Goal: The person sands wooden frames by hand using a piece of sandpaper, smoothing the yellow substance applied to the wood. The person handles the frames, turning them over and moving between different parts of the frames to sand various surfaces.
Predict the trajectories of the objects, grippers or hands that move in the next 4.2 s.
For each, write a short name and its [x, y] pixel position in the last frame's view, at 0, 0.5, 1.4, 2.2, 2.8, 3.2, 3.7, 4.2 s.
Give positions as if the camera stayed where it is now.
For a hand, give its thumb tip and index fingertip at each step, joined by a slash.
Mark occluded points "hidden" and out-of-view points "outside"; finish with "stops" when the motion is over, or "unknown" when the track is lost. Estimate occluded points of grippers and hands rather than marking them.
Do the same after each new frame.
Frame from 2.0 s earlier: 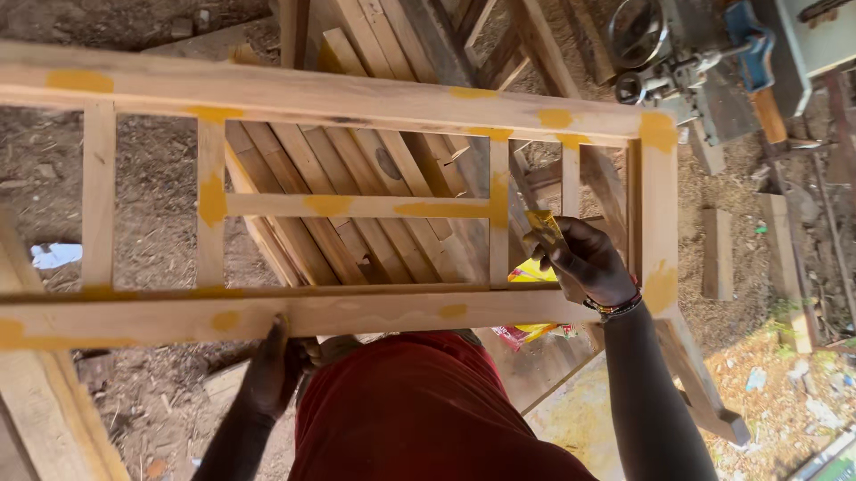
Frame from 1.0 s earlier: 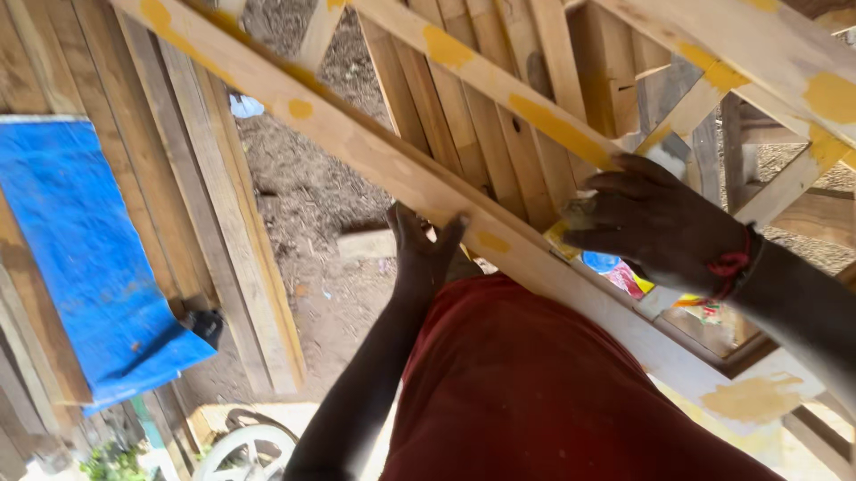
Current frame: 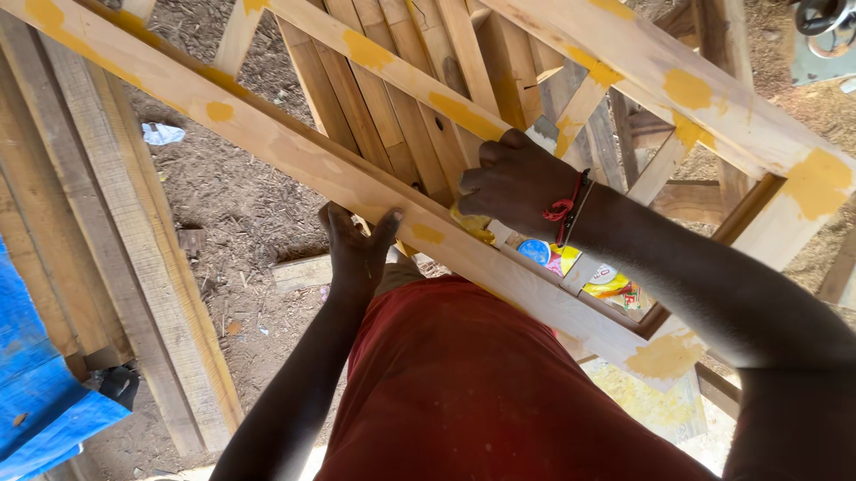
flat metal putty scraper: [495, 194] [499, 220] [518, 236] [595, 253] [596, 213] [606, 210] [607, 213] [632, 231]
left hand: [400, 216]/[365, 196] [402, 220]/[361, 197] [403, 222]/[323, 190] [473, 241]/[465, 228] [476, 242]/[486, 231] [486, 244]/[496, 230] [497, 247]/[499, 237] [492, 246]/[493, 239]
right hand: [486, 210]/[471, 213] [510, 248]/[492, 224] [532, 274]/[516, 251] [598, 282]/[578, 255] [567, 274]/[525, 257] [569, 282]/[548, 266] [553, 272]/[542, 262] [557, 264]/[535, 224]

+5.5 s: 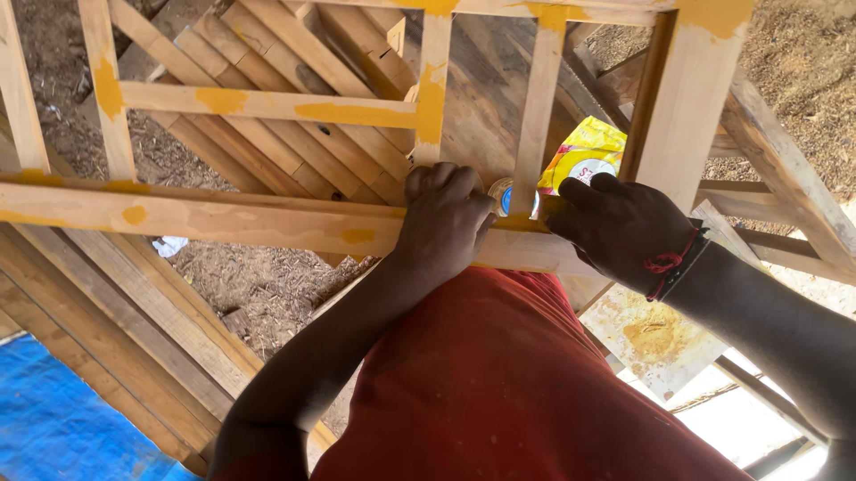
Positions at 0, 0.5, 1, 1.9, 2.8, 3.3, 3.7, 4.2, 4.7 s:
wooden frame with yellow filler patches: [261, 104] [276, 82] [327, 97] [255, 39] [255, 39] [251, 54] [245, 53] [240, 81] [217, 41]
flat metal putty scraper: [559, 208] [721, 201] hidden outside [505, 326] [529, 286] [493, 301] [530, 258] [645, 479]
left hand: [492, 219]/[486, 217] [527, 242]/[526, 226] [646, 255]/[645, 246] [439, 332]/[420, 343] [406, 279]/[378, 284] [417, 240]/[388, 246] [421, 235]/[392, 243] [416, 230]/[390, 243] [401, 216]/[392, 201]
right hand: [575, 242]/[548, 209] [628, 247]/[608, 220] [820, 362]/[828, 338] [755, 367]/[758, 337] [583, 171]/[555, 152] [604, 150]/[568, 117] [551, 162]/[545, 136] [607, 137]/[587, 97] [641, 351]/[628, 343]

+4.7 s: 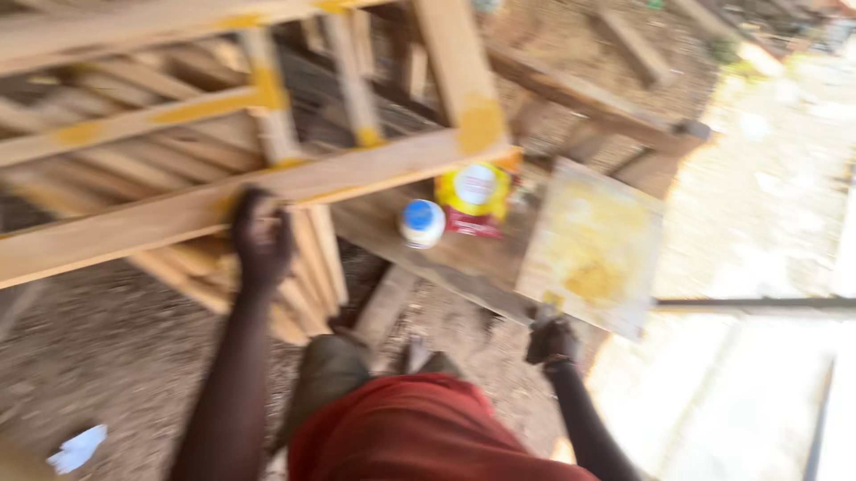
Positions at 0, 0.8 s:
wooden frame with yellow filler patches: [114, 124] [223, 107]
flat metal putty scraper: [544, 321] [509, 302]
left hand: [286, 210]/[274, 197] [283, 320]/[277, 318]
right hand: [559, 311]/[548, 312] [416, 344]/[422, 337]

